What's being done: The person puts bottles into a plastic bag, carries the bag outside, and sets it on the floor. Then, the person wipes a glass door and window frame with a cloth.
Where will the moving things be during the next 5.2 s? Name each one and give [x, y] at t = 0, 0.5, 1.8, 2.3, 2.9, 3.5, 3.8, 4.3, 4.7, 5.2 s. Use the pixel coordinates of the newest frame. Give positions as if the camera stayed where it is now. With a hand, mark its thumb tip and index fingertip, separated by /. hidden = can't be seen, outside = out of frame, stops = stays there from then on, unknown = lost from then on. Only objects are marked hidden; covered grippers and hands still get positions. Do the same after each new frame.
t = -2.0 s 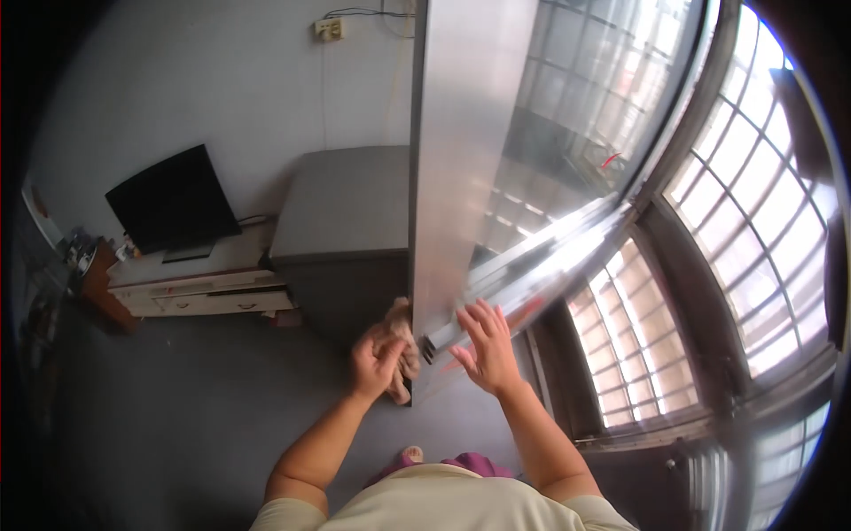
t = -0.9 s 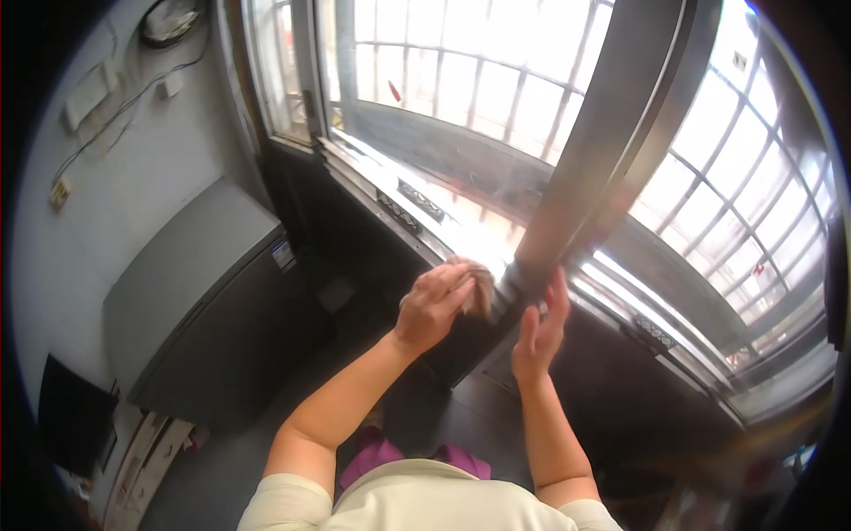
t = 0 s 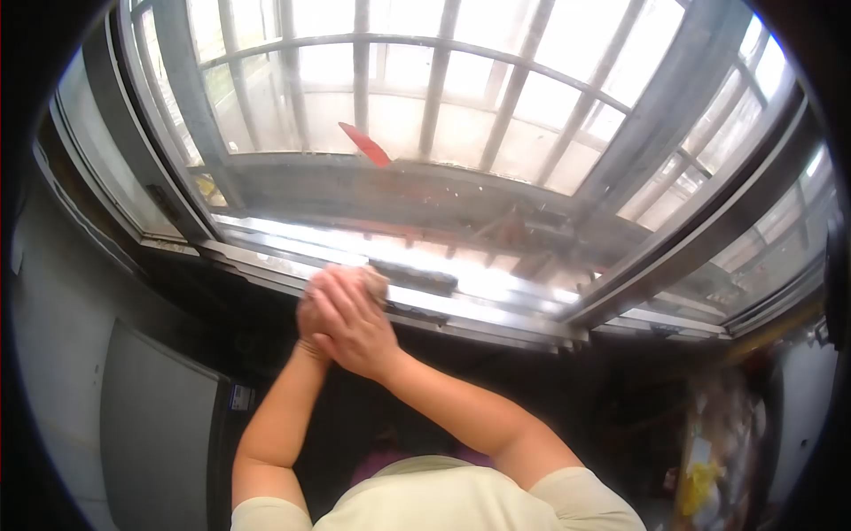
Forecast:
brown cleaning cloth: [364, 283] [513, 323] [201, 237] [240, 297] [205, 275] [235, 271] [319, 294] [358, 340] [522, 393] [489, 397]
left hand: [364, 293]/[360, 271] [506, 336]/[505, 314] [202, 255]/[199, 239] [230, 304]/[230, 288] [196, 264]/[189, 261] [249, 286]/[248, 274] [333, 312]/[333, 302] [363, 374]/[367, 371] [437, 391]/[455, 386] [411, 377]/[425, 377]
right hand: [323, 335]/[323, 290] [503, 363]/[516, 324] [179, 271]/[171, 241] [254, 302]/[241, 285] [224, 287]/[228, 276] [254, 303]/[253, 278] [327, 333]/[335, 306] [353, 353]/[365, 330] [488, 372]/[499, 369] [524, 368]/[538, 350]

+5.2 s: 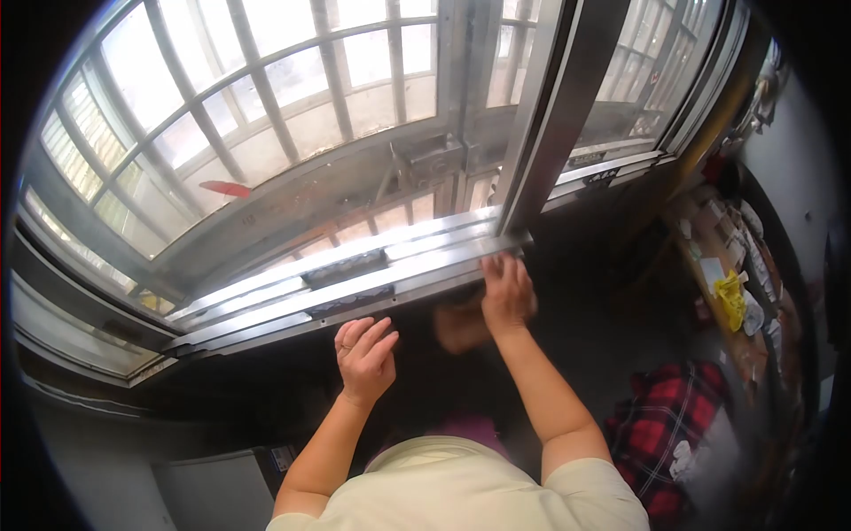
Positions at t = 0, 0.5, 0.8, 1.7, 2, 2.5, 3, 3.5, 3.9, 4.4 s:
brown cleaning cloth: [468, 323] [487, 300] [493, 309] [389, 360] [378, 354] [348, 372] [287, 342] [224, 356] [379, 311] [374, 311]
left hand: [384, 342]/[393, 335] [366, 359]/[373, 354] [348, 372]/[354, 367] [366, 356]/[364, 354] [363, 372]/[356, 361] [276, 364]/[274, 360] [281, 355]/[277, 343] [232, 363]/[213, 351] [363, 340]/[356, 319] [397, 331]/[390, 314]
right hand: [482, 280]/[484, 258] [498, 270]/[501, 238] [479, 277]/[491, 253] [390, 342]/[397, 309] [397, 337]/[406, 334] [389, 346]/[388, 337] [311, 343]/[304, 324] [246, 362]/[230, 347] [397, 307]/[391, 287] [416, 299]/[408, 281]

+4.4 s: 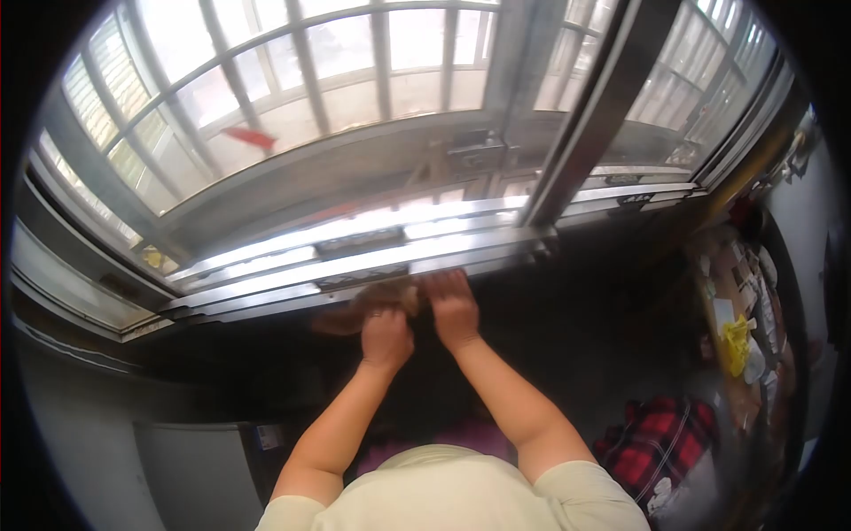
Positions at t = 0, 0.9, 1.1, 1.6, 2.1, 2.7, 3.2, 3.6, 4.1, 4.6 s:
brown cleaning cloth: [386, 301] [525, 280] [517, 254] [476, 247] [475, 249] [515, 240] [589, 200] [611, 192] [660, 190] [655, 185]
left hand: [407, 325]/[403, 307] [506, 291]/[514, 285] [502, 262]/[506, 244] [467, 271]/[464, 257] [477, 271]/[477, 255] [507, 258]/[510, 252] [587, 226]/[586, 206] [616, 205]/[615, 186] [639, 206]/[639, 194] [653, 202]/[651, 192]
right hand: [432, 295]/[427, 276] [552, 274]/[552, 262] [544, 252]/[542, 236] [488, 254]/[490, 234] [496, 259]/[499, 241] [540, 257]/[538, 237] [603, 215]/[606, 194] [625, 210]/[622, 192] [695, 191]/[695, 184] [667, 196]/[666, 186]

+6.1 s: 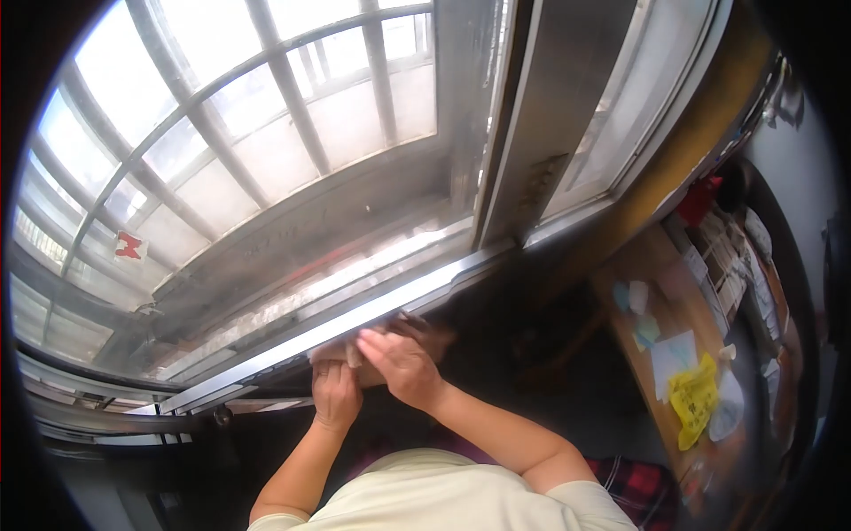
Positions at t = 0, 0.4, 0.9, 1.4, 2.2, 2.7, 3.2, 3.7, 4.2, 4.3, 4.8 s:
brown cleaning cloth: [372, 349] [462, 298] [395, 322] [415, 318] [445, 303] [445, 310] [411, 328] [417, 327] [374, 347] [376, 344] [350, 349]
left hand: [355, 369]/[351, 344] [450, 320]/[449, 299] [381, 347]/[375, 333] [402, 345]/[401, 327] [414, 342]/[419, 334] [420, 346]/[416, 327] [395, 353]/[392, 341] [399, 344]/[394, 323] [368, 363]/[356, 339] [374, 361]/[362, 336] [348, 373]/[341, 349]
right hand: [380, 358]/[366, 341] [465, 298]/[462, 279] [394, 339]/[392, 315] [436, 319]/[430, 295] [482, 290]/[493, 287] [451, 314]/[453, 295] [424, 332]/[425, 303] [436, 321]/[434, 304] [392, 354]/[384, 328] [393, 352]/[387, 324] [350, 370]/[349, 346]

